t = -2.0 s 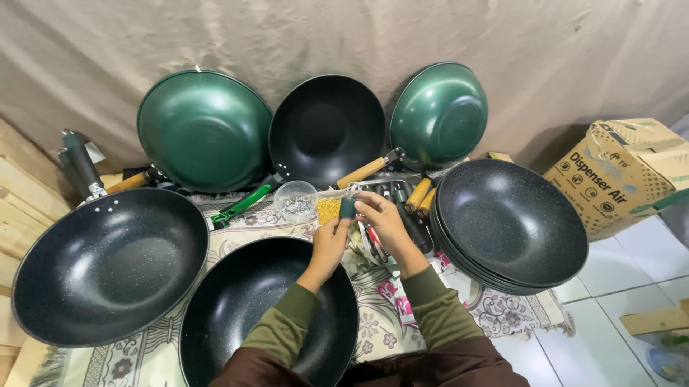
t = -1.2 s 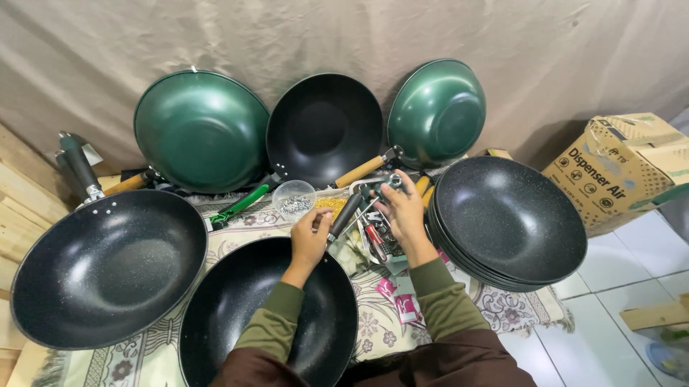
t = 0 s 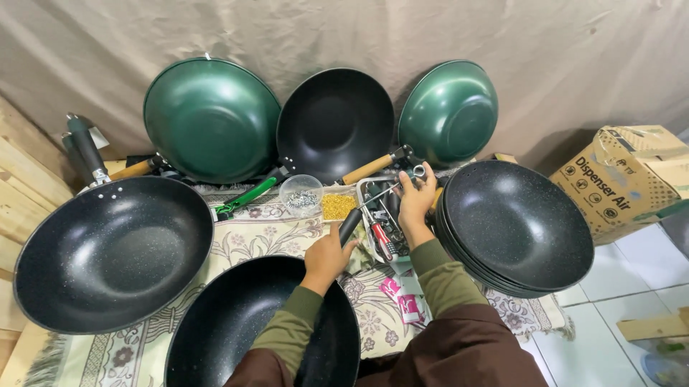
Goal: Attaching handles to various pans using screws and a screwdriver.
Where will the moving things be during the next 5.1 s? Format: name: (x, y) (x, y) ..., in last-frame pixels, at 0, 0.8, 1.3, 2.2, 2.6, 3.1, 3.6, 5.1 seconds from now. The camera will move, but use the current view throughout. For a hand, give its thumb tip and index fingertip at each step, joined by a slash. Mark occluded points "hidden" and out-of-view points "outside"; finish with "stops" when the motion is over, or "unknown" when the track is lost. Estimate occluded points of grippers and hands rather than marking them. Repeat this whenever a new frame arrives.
green end cap with eye bolt: (408, 176) (362, 198) (360, 200) (355, 203) stops
left hand: (358, 242)/(338, 227) (347, 242)/(330, 246) (346, 243)/(330, 245) (344, 244)/(328, 246) stops
right hand: (403, 173)/(427, 163) (362, 191)/(374, 178) (356, 203)/(370, 182) (364, 184)/(359, 183) (357, 189)/(360, 184) (372, 188)/(358, 182) (356, 192)/(356, 183) (360, 193)/(355, 185)

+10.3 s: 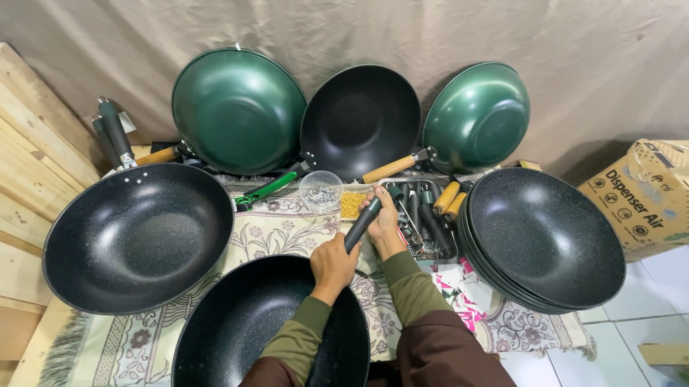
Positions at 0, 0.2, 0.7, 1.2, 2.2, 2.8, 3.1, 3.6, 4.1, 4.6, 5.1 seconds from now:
right hand: (380, 188)/(377, 185) (387, 188)/(378, 184) (391, 192)/(376, 184) (381, 190)/(375, 187) (381, 189)/(373, 186) (387, 191)/(378, 185) (394, 190)/(376, 179) (390, 189)/(375, 184) (378, 191)/(375, 181) (385, 189)/(378, 190) (388, 191)/(374, 184)

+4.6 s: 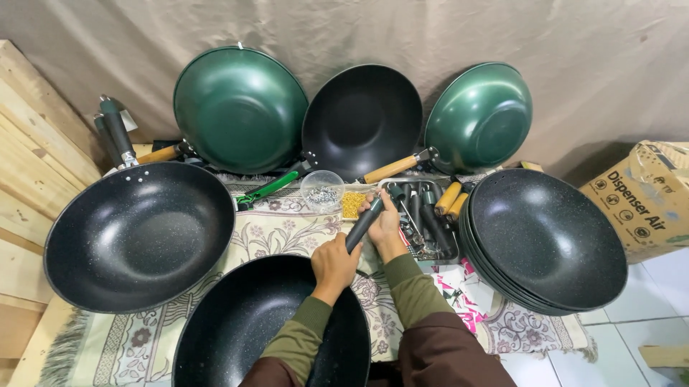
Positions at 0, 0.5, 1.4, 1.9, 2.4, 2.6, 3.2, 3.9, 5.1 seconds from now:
right hand: (385, 189)/(379, 189) (389, 191)/(375, 183) (384, 187)/(378, 186) (381, 185)/(376, 190) (376, 188)/(380, 195) (376, 189)/(378, 195) (375, 192)/(378, 194) (376, 192)/(381, 195) (377, 191)/(386, 203)

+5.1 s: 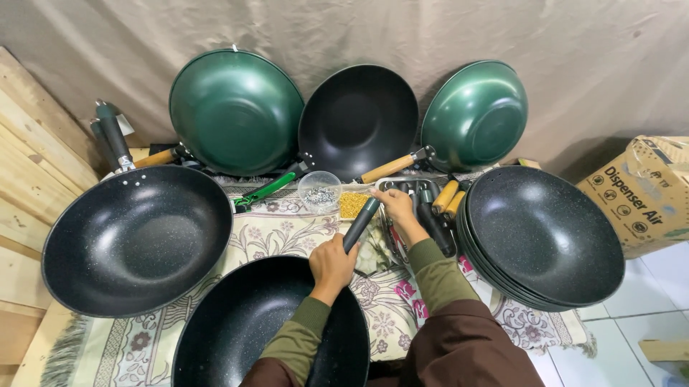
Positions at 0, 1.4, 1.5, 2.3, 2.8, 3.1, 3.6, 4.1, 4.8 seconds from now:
black speckled wok: (270, 334) (271, 334) (270, 334) (269, 332) (274, 319) (274, 318) (276, 314) stops
black handle grip: (355, 229) (355, 229) (355, 229) (356, 229) (355, 217) (357, 217) (370, 218) (387, 239) (384, 238)
green end cap with eye bolt: (372, 203) (371, 204) (371, 205) (372, 203) (371, 191) (371, 192) (389, 195) (419, 213) (412, 216)
thin clear plastic tag tie: hidden hidden hidden hidden hidden (392, 217) (380, 223) (372, 195) (351, 203)
left hand: (358, 245)/(342, 246) (356, 245)/(342, 248) (357, 245)/(342, 248) (356, 245)/(342, 247) (359, 231)/(343, 231) (355, 235)/(343, 231) (365, 238)/(355, 234) (387, 251)/(373, 244) (349, 215)/(349, 215)
right hand: (374, 191)/(383, 202) (371, 194)/(379, 205) (372, 193)/(379, 204) (376, 190)/(382, 200) (402, 202)/(403, 203) (392, 218)/(392, 219) (380, 226)/(380, 226) (375, 198)/(377, 198) (359, 203)/(361, 205)

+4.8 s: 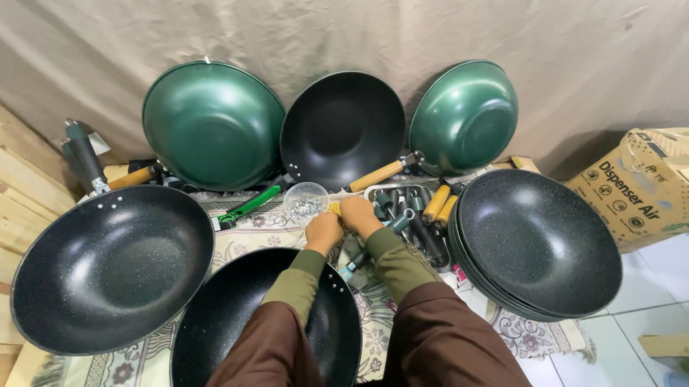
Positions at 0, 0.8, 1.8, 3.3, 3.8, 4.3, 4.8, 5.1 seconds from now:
thin clear plastic tag tie: (338, 213) (347, 202) (384, 249) (423, 286) (413, 266) (368, 255) (360, 247) (357, 250)
green and black product tag: hidden hidden hidden (411, 281) (404, 270) (363, 269) (358, 260) (358, 266)
left hand: (336, 226)/(336, 225) (344, 213)/(342, 210) (385, 248)/(385, 249) (392, 316)/(400, 297) (390, 282)/(397, 274) (359, 270)/(355, 255) (349, 262)/(343, 249) (349, 264)/(346, 264)
right hand: (346, 213)/(349, 215) (351, 202)/(350, 200) (387, 261)/(380, 236) (425, 292)/(426, 290) (420, 271)/(420, 268) (375, 259)/(374, 256) (368, 249)/(367, 245) (365, 251)/(364, 247)

